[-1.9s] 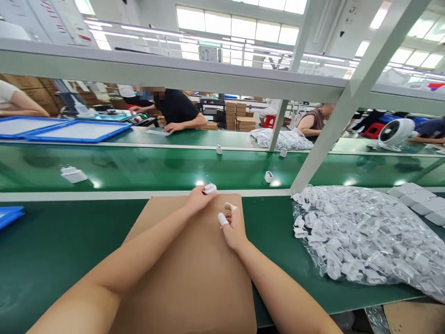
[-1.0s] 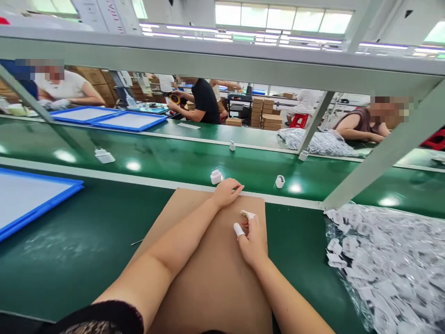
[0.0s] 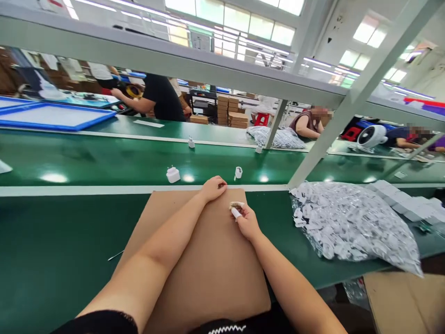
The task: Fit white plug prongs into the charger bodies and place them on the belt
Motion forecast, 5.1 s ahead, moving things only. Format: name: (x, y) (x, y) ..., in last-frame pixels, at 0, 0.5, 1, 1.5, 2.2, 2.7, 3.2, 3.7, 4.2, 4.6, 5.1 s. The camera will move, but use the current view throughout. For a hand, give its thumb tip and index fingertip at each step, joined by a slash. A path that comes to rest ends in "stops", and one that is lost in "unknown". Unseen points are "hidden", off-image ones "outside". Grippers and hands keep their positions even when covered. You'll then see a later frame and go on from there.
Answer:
white charger body: (238, 173) (238, 173) (238, 173) (239, 182) (224, 212) (220, 213) (217, 214) (218, 214) (217, 213) (218, 213) (215, 216)
small white plastic charger insert: hidden hidden (305, 222) (308, 229) (234, 201) (223, 200) (219, 208) (218, 210) (218, 211) (219, 211) (216, 215)
left hand: (226, 186)/(226, 188) (223, 185)/(223, 179) (222, 182)/(214, 172) (230, 182)/(228, 179) (233, 225)/(232, 219) (234, 231)/(235, 222) (234, 229)/(235, 224) stops
right hand: (231, 209)/(230, 205) (244, 224)/(242, 216) (299, 232)/(299, 223) (285, 222)/(289, 223) (243, 211)/(244, 204) (239, 210)/(241, 200) (233, 219)/(231, 215) (235, 222)/(227, 218) (236, 223)/(227, 218) (239, 223)/(229, 219) (240, 223)/(232, 223)

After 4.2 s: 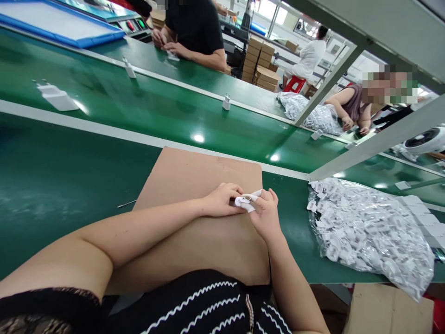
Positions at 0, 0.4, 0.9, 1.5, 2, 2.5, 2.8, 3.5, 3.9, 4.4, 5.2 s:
white charger body: (241, 201) (241, 201) (240, 206) (240, 150) (228, 136) (198, 119) (150, 105) stops
small white plastic charger insert: (243, 200) (243, 199) (242, 205) (241, 148) (229, 133) (199, 116) (149, 99) stops
left hand: (246, 210)/(245, 206) (246, 211)/(245, 207) (246, 212)/(245, 207) (241, 156)/(240, 150) (225, 140)/(219, 133) (232, 132)/(233, 125) (244, 158)/(240, 157) (239, 152)/(237, 154) stops
right hand: (250, 205)/(241, 197) (253, 206)/(244, 200) (254, 206)/(245, 203) (255, 191)/(252, 186) (250, 196)/(246, 191) (250, 196)/(245, 193) (249, 196)/(245, 192) (247, 196)/(243, 193) (247, 197)/(243, 193) (247, 197)/(243, 193) (292, 196)/(303, 192)

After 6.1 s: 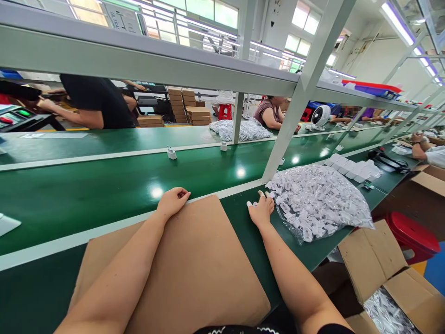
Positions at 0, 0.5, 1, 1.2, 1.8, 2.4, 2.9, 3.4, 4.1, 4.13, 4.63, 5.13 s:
right hand: (251, 203)/(260, 192) (251, 203)/(263, 193) (250, 203)/(257, 195) (249, 203)/(256, 194) (250, 203)/(256, 195) (245, 207)/(250, 197) (251, 210)/(249, 197) (244, 203)/(244, 198) (243, 203)/(242, 199) stops

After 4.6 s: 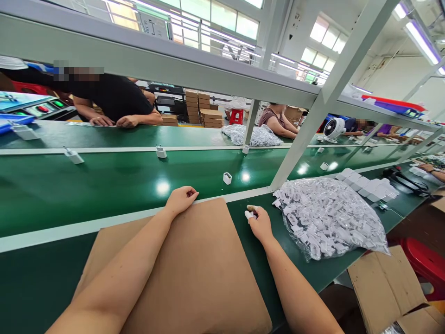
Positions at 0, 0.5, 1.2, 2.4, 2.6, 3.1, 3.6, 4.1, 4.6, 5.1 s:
white charger body: (227, 178) (227, 178) (207, 181) (198, 239) stops
small white plastic charger insert: (252, 214) (251, 213) (249, 210) (214, 233) stops
left hand: (198, 193)/(195, 197) (198, 193)/(195, 196) (214, 183)/(207, 172) (221, 241)/(217, 238) stops

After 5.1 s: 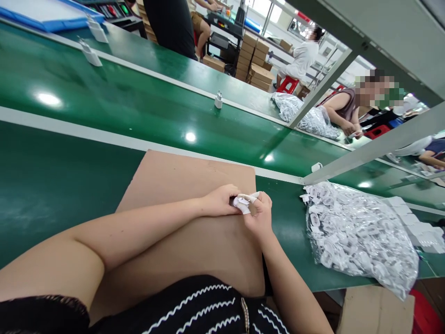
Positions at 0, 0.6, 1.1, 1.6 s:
white charger body: (238, 201) (238, 202) (237, 174) (207, 133)
small white plastic charger insert: (241, 200) (240, 201) (238, 172) (207, 130)
left hand: (243, 210)/(240, 206) (244, 218)/(235, 210) (242, 184)/(238, 178) (217, 140)/(206, 134)
right hand: (241, 202)/(238, 197) (241, 204)/(239, 198) (257, 196)/(251, 189) (249, 197)/(246, 197)

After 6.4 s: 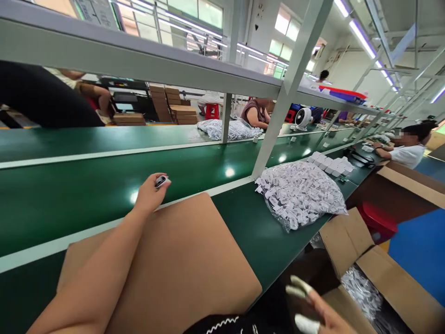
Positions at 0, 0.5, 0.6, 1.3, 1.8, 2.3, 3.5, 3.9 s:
white charger body: (161, 181) (209, 205) (210, 207) (205, 211) (198, 221) (195, 223) stops
small white plastic charger insert: hidden hidden hidden (235, 199) (214, 205) (207, 216) (192, 221) (193, 221)
left hand: (170, 182)/(168, 176) (216, 210)/(217, 202) (215, 214)/(218, 200) (212, 217)/(206, 215) (199, 230)/(197, 218) (198, 229)/(196, 222) stops
right hand: (294, 306)/(287, 284) (259, 197)/(260, 193) (259, 196)/(261, 192) (236, 203)/(235, 194) (214, 200)/(217, 203) (208, 215)/(206, 213) (199, 220)/(192, 218) (201, 221)/(194, 221)

